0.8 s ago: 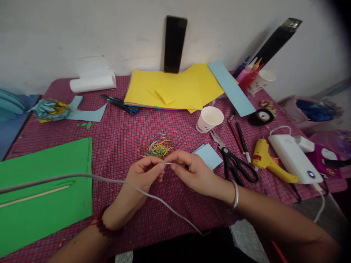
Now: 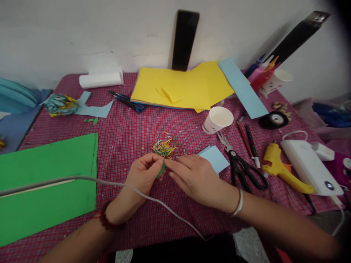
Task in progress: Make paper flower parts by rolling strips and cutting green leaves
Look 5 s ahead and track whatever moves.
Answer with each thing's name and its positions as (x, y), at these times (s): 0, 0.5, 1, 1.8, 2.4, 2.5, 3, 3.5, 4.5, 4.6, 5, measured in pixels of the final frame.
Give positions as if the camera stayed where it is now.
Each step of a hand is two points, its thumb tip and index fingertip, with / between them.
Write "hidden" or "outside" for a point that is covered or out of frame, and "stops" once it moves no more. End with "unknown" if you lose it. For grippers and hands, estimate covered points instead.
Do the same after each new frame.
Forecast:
thin white plastic stick with hooked end: (166, 162) hidden hidden hidden hidden hidden hidden (174, 165) stops
small green paper leaf: (161, 170) (168, 167) (171, 169) (163, 174) (171, 168) (171, 168) (167, 174) (167, 165) (165, 171) stops
left hand: (166, 160)/(164, 167) (168, 165)/(168, 169) (173, 169)/(171, 172) (171, 171)/(167, 173) (172, 170)/(170, 173) (172, 170)/(169, 174) (169, 168)/(167, 172) (165, 166)/(167, 170) (170, 166)/(166, 169) (168, 163)/(165, 170) (169, 162)/(166, 170)
right hand: (173, 172)/(165, 162) (173, 168)/(173, 167) (178, 170)/(177, 172) (173, 173)/(173, 176) (175, 170)/(175, 173) (176, 170)/(176, 174) (174, 172)/(170, 173) (176, 163)/(173, 168) (174, 170)/(169, 168) (175, 171)/(168, 168) (180, 161)/(176, 151)

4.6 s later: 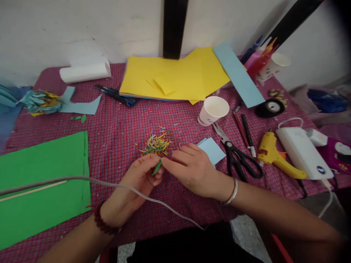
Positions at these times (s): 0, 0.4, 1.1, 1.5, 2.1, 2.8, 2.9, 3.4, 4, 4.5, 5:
thin white plastic stick with hooked end: (170, 160) (170, 160) (161, 157) (165, 159) (165, 156) (173, 156) (173, 156) (163, 156) (171, 156) (169, 157) (167, 160)
small green paper leaf: (157, 168) (159, 167) (158, 162) (157, 162) (160, 161) (160, 165) (161, 161) (157, 159) (158, 157) (159, 156) (157, 163)
left hand: (162, 159)/(159, 166) (163, 158)/(161, 166) (160, 154)/(159, 160) (159, 156)/(158, 158) (165, 159)/(163, 162) (162, 160)/(163, 166) (161, 160)/(163, 166) (159, 153)/(157, 161) (158, 158)/(162, 160) (163, 160)/(162, 161) (161, 154)/(160, 163)
right hand: (169, 166)/(163, 163) (174, 156)/(170, 146) (176, 167)/(162, 162) (169, 166)/(160, 159) (177, 159)/(164, 157) (176, 152)/(169, 143) (176, 151)/(170, 147) (179, 162)/(163, 159) (177, 150)/(168, 158) (172, 160)/(167, 165) (174, 164)/(168, 163)

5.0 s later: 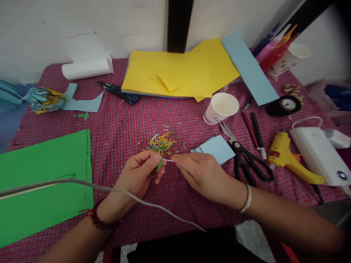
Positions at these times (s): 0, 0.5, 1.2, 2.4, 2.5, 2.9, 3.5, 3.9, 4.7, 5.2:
thin white plastic stick with hooked end: (170, 161) (178, 170) (172, 163) (170, 161) (170, 161) (173, 162) (174, 161) (173, 161) (179, 163) (173, 166)
small green paper leaf: (160, 164) (159, 170) (165, 163) (159, 159) (159, 160) (162, 162) (163, 161) (165, 159) (164, 166) (163, 169)
left hand: (164, 156)/(163, 165) (158, 166)/(163, 172) (165, 160)/(165, 169) (159, 152)/(165, 157) (160, 153)/(165, 157) (165, 160)/(164, 166) (169, 165)/(165, 169) (167, 158)/(169, 170) (162, 163)/(165, 176) (165, 163)/(164, 183)
right hand: (178, 166)/(171, 164) (178, 154)/(169, 171) (181, 169)/(174, 164) (174, 162)/(176, 171) (175, 163)/(177, 170) (179, 163)/(178, 166) (182, 163)/(181, 166) (185, 165)/(182, 171) (181, 169)/(174, 166) (180, 168)/(175, 171)

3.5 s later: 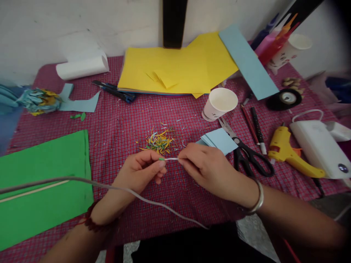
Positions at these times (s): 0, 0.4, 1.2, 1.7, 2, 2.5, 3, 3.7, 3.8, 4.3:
thin white plastic stick with hooked end: (172, 159) (171, 158) (176, 161) (171, 164) (171, 166) (176, 151) (241, 115) (238, 118) stops
small green paper leaf: (162, 159) (163, 157) (162, 164) (161, 167) (162, 168) hidden hidden (160, 165) hidden hidden
left hand: (168, 163)/(163, 167) (165, 156)/(167, 168) (160, 161)/(164, 175) (163, 161)/(163, 182) (162, 162)/(159, 185) (154, 156)/(147, 180) (151, 151)/(155, 166) (158, 156)/(158, 178) (155, 154)/(161, 171) (136, 143)/(139, 152)
right hand: (181, 161)/(180, 164) (183, 163)/(181, 169) (180, 167)/(173, 164) (179, 166)/(174, 169) (178, 168)/(172, 170) (185, 157)/(182, 163) (247, 111)/(246, 112) (163, 168)/(167, 170) (165, 168)/(168, 170) (182, 149)/(178, 151)

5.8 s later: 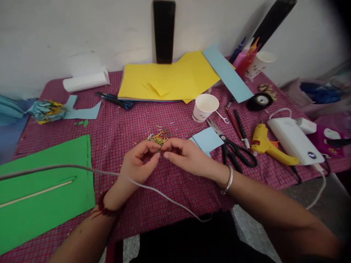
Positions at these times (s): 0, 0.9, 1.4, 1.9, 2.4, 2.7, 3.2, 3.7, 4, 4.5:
small green paper leaf: (160, 150) (162, 156) (164, 159) (166, 156) (165, 156) (170, 145) (165, 157) (165, 154) (165, 153) (166, 151)
left hand: (160, 154)/(160, 149) (156, 150)/(162, 154) (164, 160)/(161, 164) (158, 157)/(159, 156) (167, 159)/(167, 165) (162, 156)/(163, 162) (166, 159)/(163, 163) (164, 159)/(161, 158) (160, 160)/(160, 158) (165, 158)/(162, 155)
right hand: (165, 154)/(162, 155) (167, 155)/(168, 160) (165, 158)/(169, 161) (170, 153)/(172, 157) (170, 153)/(172, 159) (175, 143)/(177, 147) (170, 155)/(171, 161) (172, 150)/(174, 155) (172, 150)/(174, 155) (167, 149)/(172, 153)

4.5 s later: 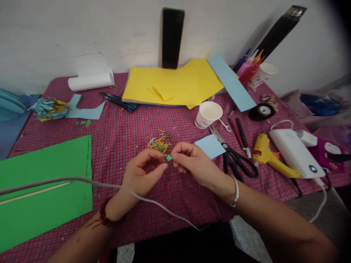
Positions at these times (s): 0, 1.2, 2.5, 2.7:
right hand: (170, 155)/(174, 159) (169, 161)/(173, 165) (169, 162)/(168, 159) (168, 165)/(164, 164)

